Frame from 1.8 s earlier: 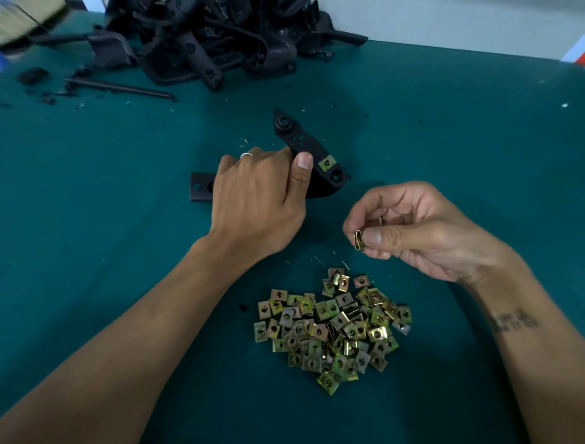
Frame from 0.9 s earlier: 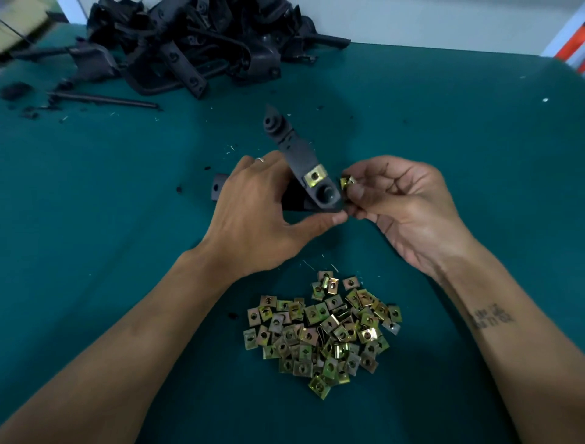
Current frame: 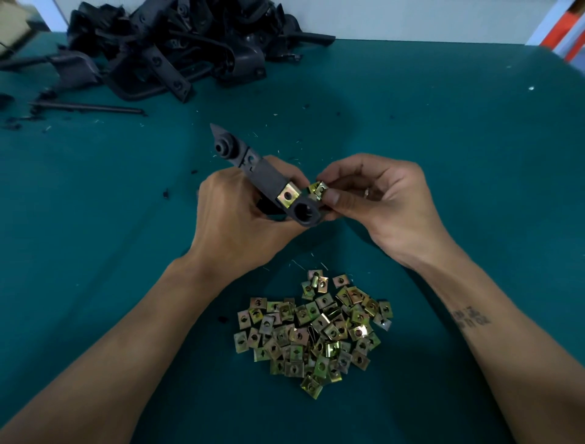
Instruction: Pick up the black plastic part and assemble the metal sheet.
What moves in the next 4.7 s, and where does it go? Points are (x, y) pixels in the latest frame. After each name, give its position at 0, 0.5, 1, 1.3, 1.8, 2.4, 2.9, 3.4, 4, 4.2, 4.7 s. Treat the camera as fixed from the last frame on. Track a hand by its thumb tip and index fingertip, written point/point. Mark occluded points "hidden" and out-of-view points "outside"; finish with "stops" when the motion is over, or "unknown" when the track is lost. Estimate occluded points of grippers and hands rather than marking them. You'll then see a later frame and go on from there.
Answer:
black plastic bracket: (269, 186) (273, 183) (284, 186) (292, 187) (284, 181) (285, 180) (273, 182) (297, 191) (309, 189) stops
brass metal clip: (320, 189) (326, 205) (332, 214) (323, 214) (320, 197) (320, 201) (345, 203) (359, 173) (324, 167) stops
brass metal clip: (314, 193) (315, 204) (322, 215) (319, 213) (316, 208) (312, 202) (312, 200) (307, 222) (302, 248) (300, 256) (300, 256)
left hand: (328, 189)/(306, 183) (310, 211)/(309, 199) (307, 223)/(311, 213) (311, 218)/(310, 213) (309, 204)/(294, 200) (308, 204)/(291, 201) (298, 206)/(293, 200) (333, 223)/(301, 194) (330, 204)/(280, 215) (332, 204)/(284, 214) (336, 205)/(285, 215)
right hand: (321, 195)/(322, 181) (328, 206)/(322, 195) (341, 219)/(328, 209) (330, 216)/(325, 204) (326, 208)/(318, 193) (317, 218)/(316, 197) (345, 223)/(341, 198) (363, 181)/(362, 166) (329, 171)/(334, 165) (323, 169)/(329, 166) (326, 168)/(331, 170)

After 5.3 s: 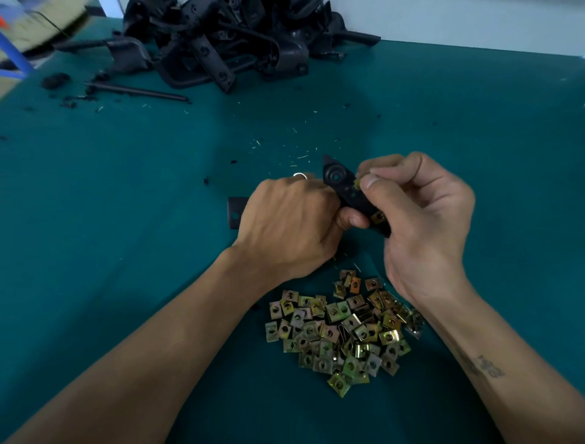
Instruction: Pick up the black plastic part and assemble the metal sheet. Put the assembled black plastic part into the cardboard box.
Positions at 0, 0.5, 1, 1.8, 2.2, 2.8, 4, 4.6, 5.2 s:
black plastic bracket: (350, 195) (342, 164) outside outside hidden hidden hidden hidden hidden
black plastic bracket: hidden hidden hidden hidden hidden (296, 37) (334, 128) (306, 134) (332, 160)
brass metal clip: (357, 183) (331, 150) outside hidden hidden hidden hidden hidden hidden
brass metal clip: (333, 253) (333, 253) (333, 253) (333, 253) (333, 253) (333, 253) (333, 253) (333, 253) (384, 159)
left hand: (368, 204)/(322, 217) (354, 166)/(309, 195) unknown
right hand: (359, 183)/(375, 191) (380, 174)/(357, 141) outside outside outside (285, 31)/(302, 47) (350, 146)/(359, 156) (328, 254)/(323, 236) (378, 171)/(386, 157)

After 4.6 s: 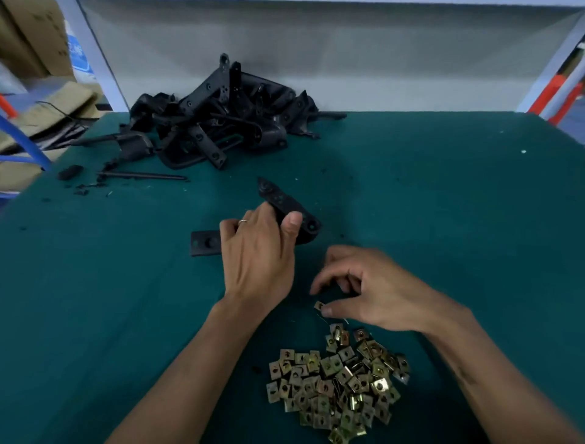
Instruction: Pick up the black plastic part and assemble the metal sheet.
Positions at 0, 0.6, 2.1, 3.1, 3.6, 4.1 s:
black plastic bracket: (288, 211) (313, 226) (317, 230) (315, 233) (312, 229) (309, 228)
brass metal clip: (319, 306) (354, 224) (340, 238) (336, 244) (328, 242) (324, 234)
left hand: (293, 207)/(286, 229) (313, 225)/(300, 241) (321, 230)/(302, 243) (318, 233)/(309, 247) (309, 227)/(308, 244) (311, 224)/(295, 241)
right hand: (317, 310)/(311, 293) (351, 234)/(356, 222) (337, 242)/(351, 240) (341, 234)/(346, 250) (343, 246)/(338, 246) (343, 334)/(326, 316)

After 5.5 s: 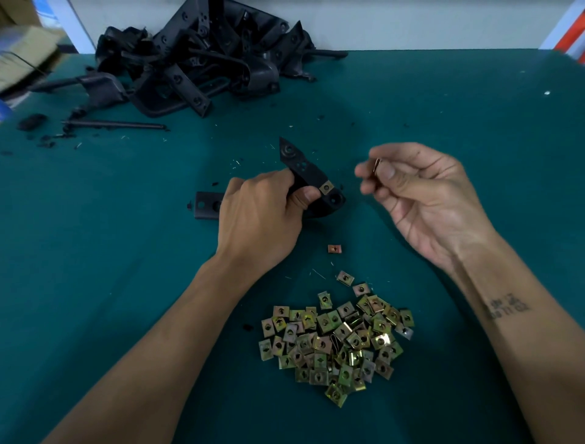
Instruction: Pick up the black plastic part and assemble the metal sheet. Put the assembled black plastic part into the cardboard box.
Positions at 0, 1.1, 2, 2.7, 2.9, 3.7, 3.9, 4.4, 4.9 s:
black plastic bracket: (311, 179) (322, 186) (329, 192) (326, 190) (326, 188) (521, 96) outside outside hidden
brass metal clip: (326, 187) (340, 202) (347, 213) (343, 205) (345, 203) (559, 36) outside outside hidden
brass metal clip: (377, 167) (361, 158) (338, 175) (323, 174) (321, 173) (460, 77) outside outside hidden
left hand: (314, 177)/(292, 199) (319, 184)/(297, 208) (312, 184)/(308, 205) (303, 187)/(306, 204) (299, 188)/(304, 205) (534, 124)/(535, 199) outside outside outside
right hand: (377, 173)/(370, 158) (361, 164)/(370, 155) (338, 176)/(348, 171) (342, 180)/(333, 184) (340, 181)/(328, 179) (450, 226)/(474, 169) outside outside outside

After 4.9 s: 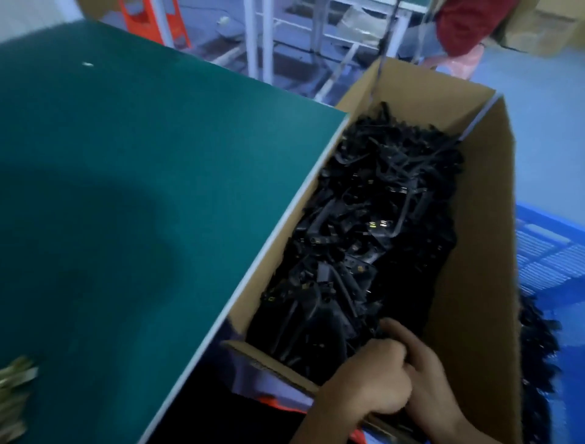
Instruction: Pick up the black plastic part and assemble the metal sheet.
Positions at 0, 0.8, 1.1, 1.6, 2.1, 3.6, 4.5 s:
left hand: (393, 368)/(402, 355) outside outside outside unknown
right hand: (385, 358)/(381, 316) outside outside outside outside outside outside

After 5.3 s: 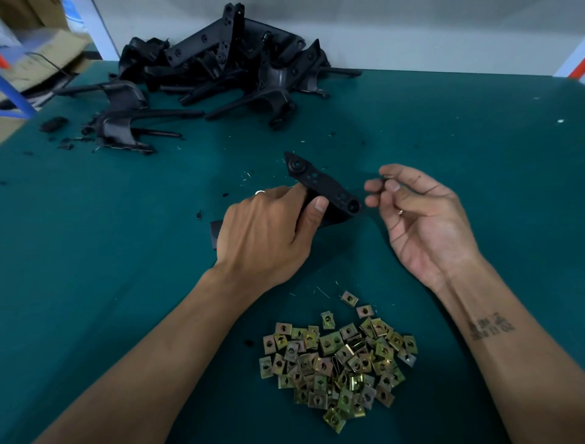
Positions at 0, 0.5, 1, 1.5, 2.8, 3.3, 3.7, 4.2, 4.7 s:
black plastic bracket: (322, 188) (322, 189) (330, 196) (333, 201) (318, 192) (308, 185) (311, 185) (322, 196) (339, 210)
copper-tinted metal clip: (386, 180) (376, 183) (366, 190) (358, 201) (339, 206) (328, 191) (330, 192) (342, 207) (359, 228)
brass metal clip: (349, 298) (349, 298) (349, 298) (349, 298) (349, 298) (348, 298) (351, 292) (399, 201) (360, 184)
left hand: (319, 192)/(296, 211) (320, 193)/(298, 210) (333, 203)/(304, 218) (334, 208)/(308, 216) (319, 198)/(296, 214) (309, 187)/(280, 216) (311, 187)/(281, 220) (316, 194)/(289, 223) (335, 211)/(311, 228)
right hand: (386, 186)/(380, 175) (374, 189)/(376, 174) (366, 196)/(361, 177) (362, 202)/(362, 190) (355, 203)/(348, 202) (343, 311)/(341, 294) (344, 301)/(352, 293) (399, 210)/(386, 195) (360, 196)/(360, 190)

